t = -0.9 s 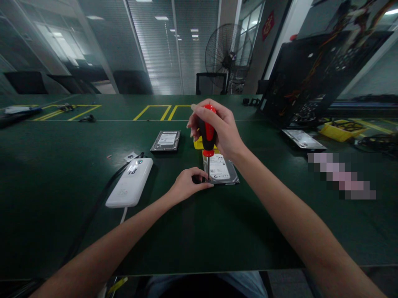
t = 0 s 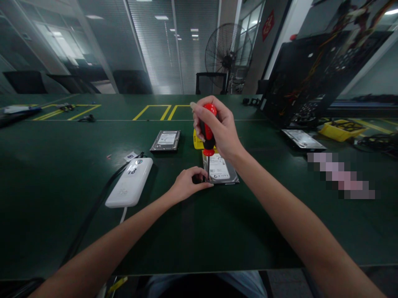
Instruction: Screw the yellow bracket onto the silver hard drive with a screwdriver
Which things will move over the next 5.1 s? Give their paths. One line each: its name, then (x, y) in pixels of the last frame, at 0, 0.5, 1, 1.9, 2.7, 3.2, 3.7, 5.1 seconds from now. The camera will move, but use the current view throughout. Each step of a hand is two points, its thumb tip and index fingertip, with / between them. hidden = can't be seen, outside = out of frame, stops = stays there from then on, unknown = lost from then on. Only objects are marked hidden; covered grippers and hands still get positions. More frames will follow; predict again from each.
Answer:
right hand: (197, 106)/(197, 113) (200, 105)/(200, 113) (198, 105)/(198, 115) (201, 103)/(201, 115) (198, 106)/(200, 115) (198, 104)/(202, 115) (198, 110)/(195, 112) (192, 122)/(195, 118)

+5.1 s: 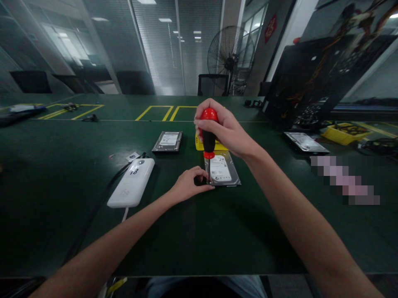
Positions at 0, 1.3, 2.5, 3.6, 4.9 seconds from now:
right hand: (196, 124)/(198, 120) (198, 124)/(202, 119) (189, 132)/(191, 120) (189, 129)/(192, 120) (211, 134)/(205, 122)

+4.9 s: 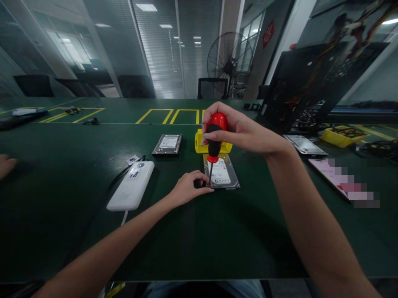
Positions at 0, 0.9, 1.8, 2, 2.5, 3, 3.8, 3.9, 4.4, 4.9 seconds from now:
right hand: (210, 138)/(204, 126) (203, 139)/(205, 127) (207, 125)/(204, 130) (201, 129)/(205, 132) (209, 119)/(199, 116) (212, 122)/(198, 113) (205, 125)/(204, 125) (209, 120)/(204, 123) (201, 125)/(201, 122) (201, 126)/(202, 122)

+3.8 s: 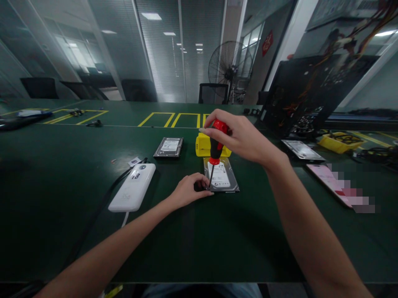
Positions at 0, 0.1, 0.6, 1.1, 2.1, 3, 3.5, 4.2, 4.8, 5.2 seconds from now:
red and black screwdriver: (215, 152) (215, 153) (212, 151) (213, 152) (216, 154) (216, 154) (216, 154) (216, 154) (254, 122) (271, 122)
left hand: (213, 194)/(209, 187) (213, 194)/(209, 187) (212, 193)/(210, 187) (212, 196)/(209, 189) (212, 195)/(208, 188) (211, 195)/(208, 187) (212, 195)/(208, 188) (207, 198)/(209, 186) (204, 151)/(207, 149) (213, 151)/(216, 149)
right hand: (207, 131)/(205, 131) (211, 127)/(205, 129) (202, 131)/(203, 128) (202, 132)/(204, 127) (205, 141)/(209, 134) (215, 127)/(206, 133) (209, 129)/(203, 126) (207, 140)/(206, 131) (262, 100)/(267, 93) (285, 101)/(296, 101)

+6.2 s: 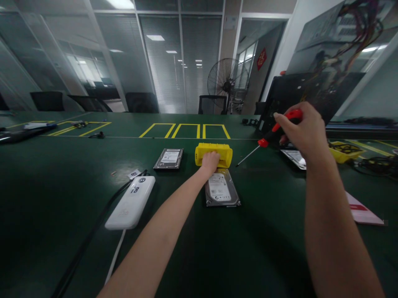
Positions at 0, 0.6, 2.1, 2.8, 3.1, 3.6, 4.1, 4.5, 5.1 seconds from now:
red and black screwdriver: (268, 138) (267, 141) (236, 149) (220, 149) (220, 151) (219, 151) (219, 151) (219, 151) (216, 153)
left hand: (220, 159)/(218, 160) (219, 167)/(218, 166) (202, 179)/(202, 178) (202, 178)/(200, 176) (203, 178)/(200, 176) stops
right hand: (274, 118)/(285, 116) (268, 122)/(277, 119) (235, 138)/(241, 127) (223, 137)/(227, 127) (221, 139)/(224, 127) (220, 140)/(224, 130) (218, 139)/(223, 130) (218, 141)/(222, 131) (213, 145)/(217, 130)

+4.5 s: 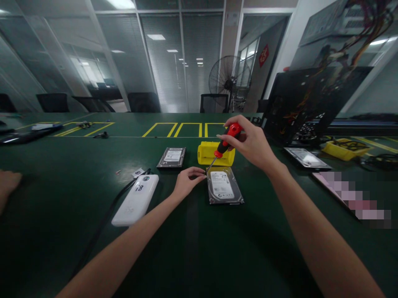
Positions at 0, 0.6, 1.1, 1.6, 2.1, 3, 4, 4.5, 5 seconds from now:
red and black screwdriver: (221, 149) (218, 151) (218, 151) (216, 152) stops
left hand: (206, 177)/(205, 172) (207, 178)/(206, 173) (211, 181)/(210, 176) (211, 181)/(210, 176) (211, 181)/(211, 176) (204, 175)/(208, 174) (207, 179)/(206, 184) stops
right hand: (220, 139)/(225, 129) (215, 142)/(220, 128) (215, 141)/(219, 127) (213, 142)/(215, 127) (212, 143)/(214, 128) (213, 142)/(215, 126) (213, 143)/(214, 128) stops

